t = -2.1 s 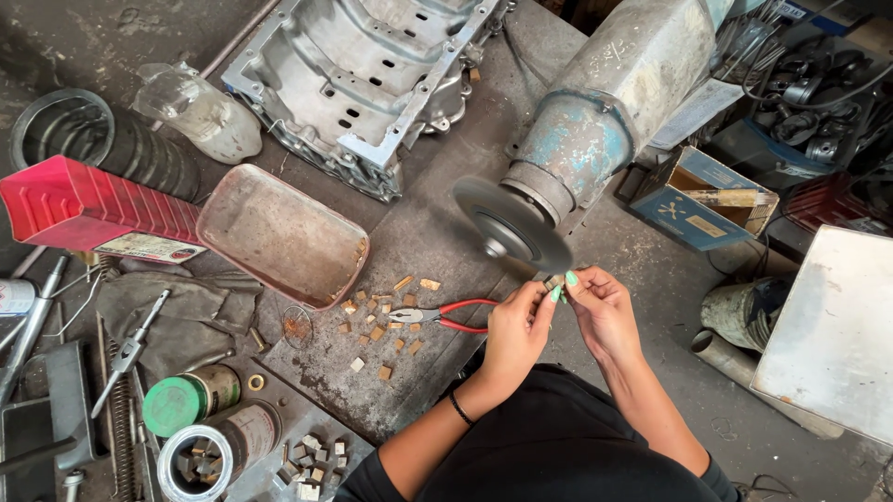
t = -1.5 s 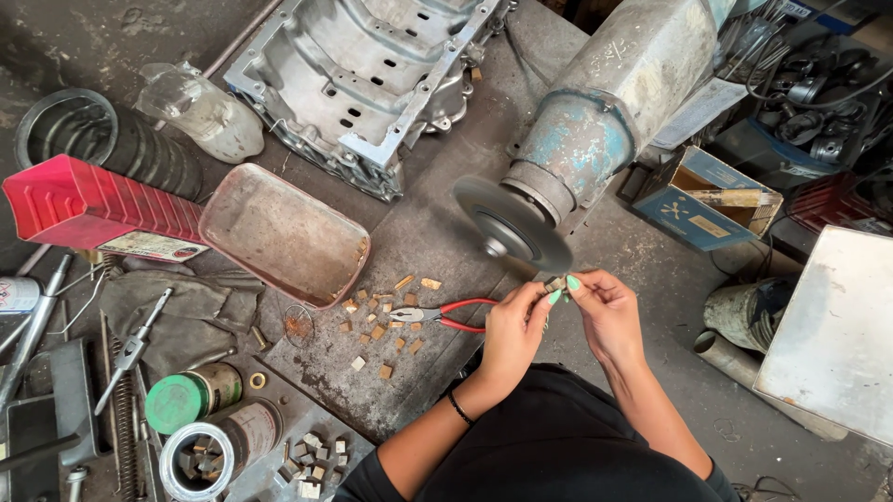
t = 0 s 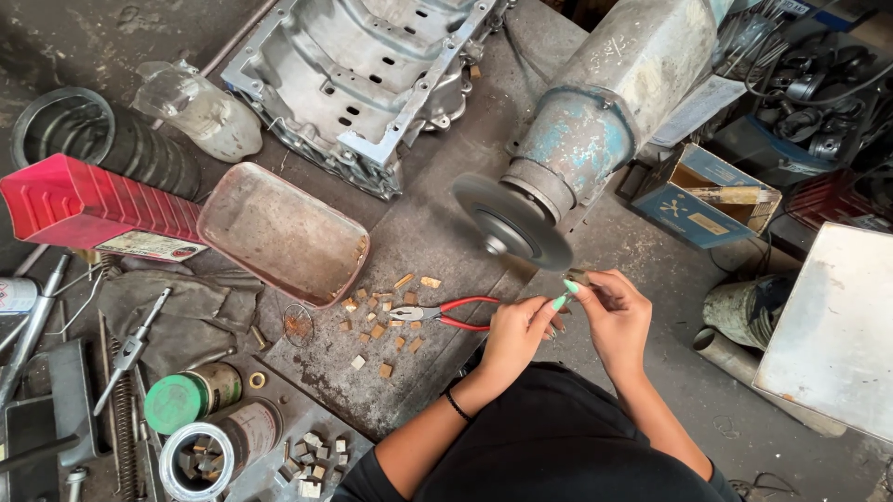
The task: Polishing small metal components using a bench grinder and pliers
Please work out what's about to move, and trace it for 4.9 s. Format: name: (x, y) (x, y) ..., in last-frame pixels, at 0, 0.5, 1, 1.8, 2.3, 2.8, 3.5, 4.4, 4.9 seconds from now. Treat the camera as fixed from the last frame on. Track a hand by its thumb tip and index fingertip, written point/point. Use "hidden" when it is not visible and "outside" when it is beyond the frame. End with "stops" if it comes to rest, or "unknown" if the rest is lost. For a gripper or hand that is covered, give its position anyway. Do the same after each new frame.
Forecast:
small grey metal block: (573, 276) (565, 280) (555, 283) (568, 276) (565, 276) (556, 280) stops
left hand: (557, 302)/(563, 312) (554, 302)/(557, 312) (546, 298)/(546, 284) (549, 299)/(555, 299) (549, 299)/(553, 299) (544, 295)/(548, 292) stops
right hand: (570, 284)/(578, 275) (558, 286)/(571, 276) (557, 296)/(562, 282) (563, 284)/(572, 279) (561, 281)/(571, 276) (554, 286)/(560, 280) stops

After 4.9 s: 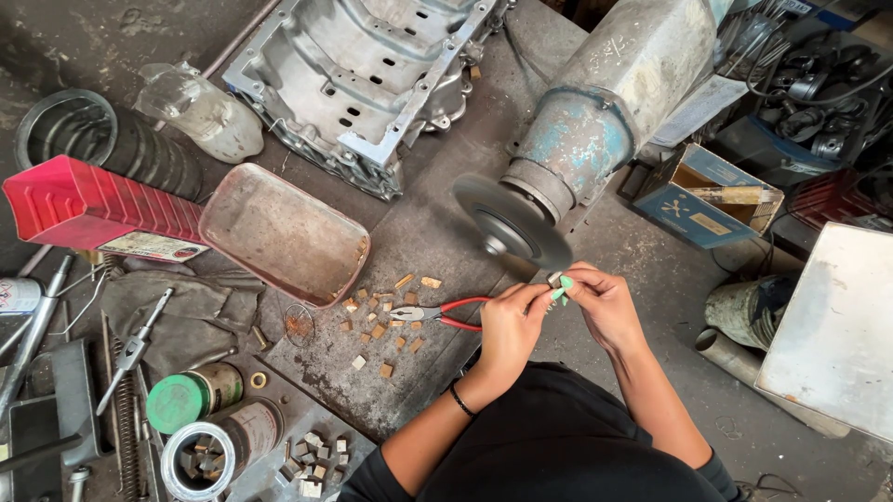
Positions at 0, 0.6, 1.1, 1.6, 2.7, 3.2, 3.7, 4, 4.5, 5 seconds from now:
small grey metal block: (555, 279) (560, 286) (554, 278) (555, 281) (549, 281) (544, 278) (541, 278) (541, 278) (557, 285) (571, 296)
right hand: (560, 280)/(555, 278) (566, 291)/(564, 279) (560, 280)/(559, 280) (561, 289)/(558, 278) (552, 284)/(543, 278) (541, 283)/(542, 282) (539, 281)/(542, 284) (540, 281)/(542, 283) (554, 296)/(551, 281) (575, 306)/(571, 289)

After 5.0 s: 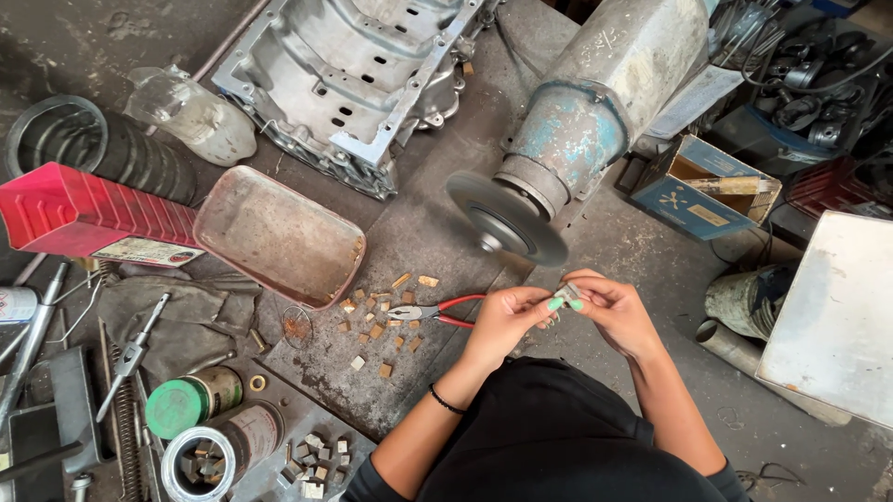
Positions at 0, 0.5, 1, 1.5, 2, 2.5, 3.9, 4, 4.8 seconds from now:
small grey metal block: (568, 293) (563, 290) (570, 272) (566, 274) (557, 279) stops
left hand: (558, 302)/(557, 295) (557, 301)/(553, 288) (560, 302)/(563, 273) (554, 301)/(560, 274) (547, 309)/(553, 280) (541, 282)/(546, 277) (538, 309)/(531, 282) (544, 304)/(530, 274) (554, 306)/(542, 274)
right hand: (572, 303)/(568, 286) (571, 300)/(569, 275) (573, 279)/(583, 260) (567, 280)/(579, 263) (560, 286)/(573, 268) (567, 284)/(572, 264) (570, 277)/(567, 254) (568, 278)/(566, 256) (562, 270)/(563, 260)

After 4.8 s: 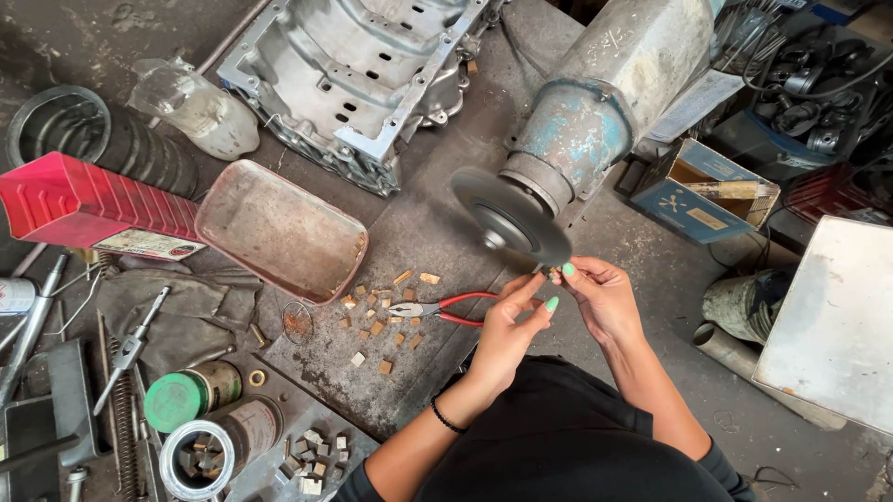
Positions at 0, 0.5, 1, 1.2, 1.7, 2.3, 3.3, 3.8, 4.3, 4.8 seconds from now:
small grey metal block: (553, 273) (553, 271) (550, 273) (546, 275) (547, 275) (545, 274) (551, 271) (550, 271) (557, 279) (573, 308)
left hand: (554, 303)/(542, 271) (558, 302)/(544, 270) (557, 304)/(543, 272) (550, 299)/(540, 274) (549, 283)/(540, 269) (543, 285)/(533, 274) (553, 279)/(545, 271) (553, 278)/(547, 270) (554, 289)/(548, 278) (560, 317)/(559, 297)
right hand: (561, 267)/(563, 258) (563, 265)/(564, 258) (558, 267)/(560, 256) (556, 273)/(564, 248) (558, 277)/(564, 265) (552, 279)/(559, 269) (560, 272)/(570, 269) (558, 271)/(568, 271) (560, 284)/(571, 277) (585, 317)/(591, 294)

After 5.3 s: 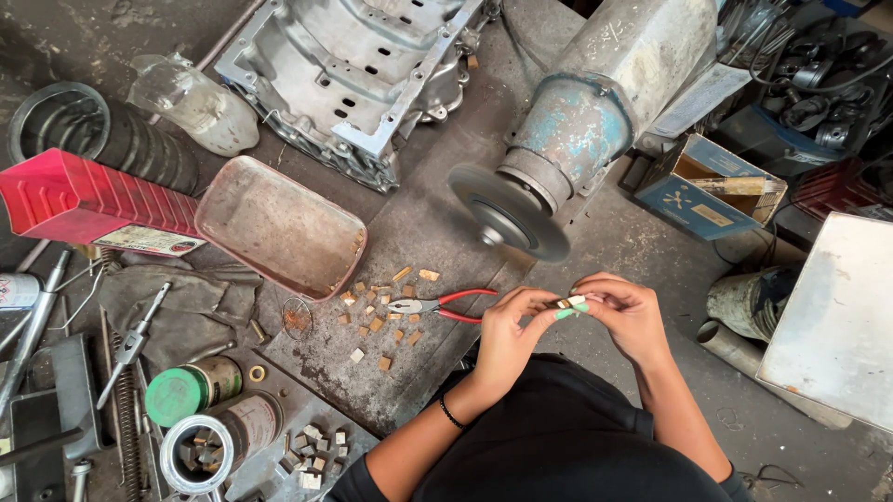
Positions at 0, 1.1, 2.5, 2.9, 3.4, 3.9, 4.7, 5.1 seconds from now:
small grey metal block: (572, 303) (556, 273) (568, 282) (575, 271) (567, 270) (561, 271) (555, 271) (554, 270)
left hand: (559, 309)/(557, 297) (545, 282)/(543, 282) (555, 291)/(559, 285) (564, 291)/(568, 272) (559, 289)/(564, 269) (554, 289)/(558, 269) (546, 285)/(551, 267) (545, 284)/(551, 267)
right hand: (574, 306)/(577, 292) (558, 278)/(559, 270) (576, 294)/(579, 273) (572, 279)/(584, 263) (565, 276)/(576, 264) (564, 275)/(575, 266) (559, 272)/(568, 262) (557, 271)/(567, 262)

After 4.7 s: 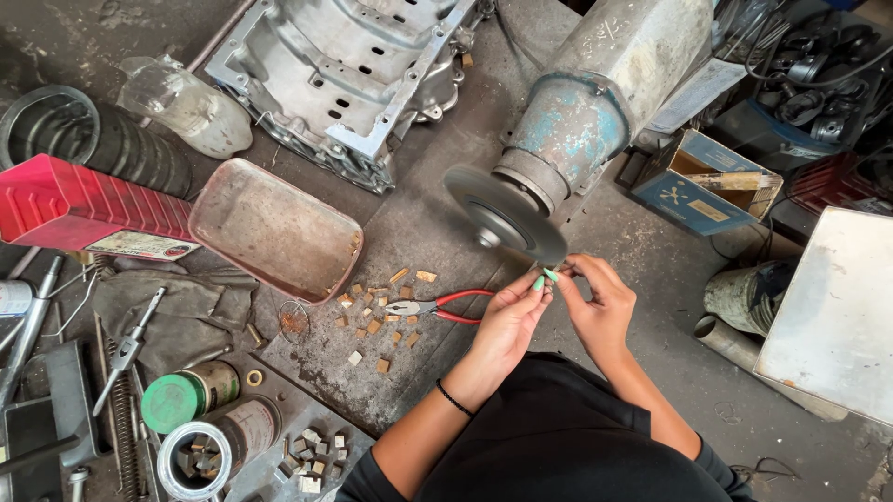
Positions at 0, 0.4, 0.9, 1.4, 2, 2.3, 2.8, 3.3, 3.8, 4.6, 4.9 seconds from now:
small grey metal block: (551, 269) (550, 269) (549, 268) (549, 270) (562, 274) (591, 291) (522, 304) (392, 370) (312, 427) hidden hidden
small pale square metal piece: (354, 358) (354, 358) (354, 358) (354, 358) (354, 358) (354, 358) (354, 358) (354, 358) (354, 358) (354, 358) (369, 339)
left hand: (543, 284)/(548, 265) (541, 283)/(547, 266) (542, 280)/(548, 263) (541, 282)/(547, 265) (555, 298)/(561, 283) (585, 316)/(590, 295) (521, 315)/(516, 296) (392, 377)/(377, 357) (322, 443)/(303, 427) (325, 392)/(310, 376) (354, 354)/(345, 336)
right hand: (555, 271)/(565, 261) (553, 270)/(563, 260) (552, 268)/(562, 258) (551, 271)/(560, 260) (563, 282)/(573, 265) (593, 298)/(603, 280) (531, 314)/(534, 292) (399, 375)/(387, 361) (321, 422)/(301, 419) (376, 330)/(355, 317) (380, 321)/(368, 311)

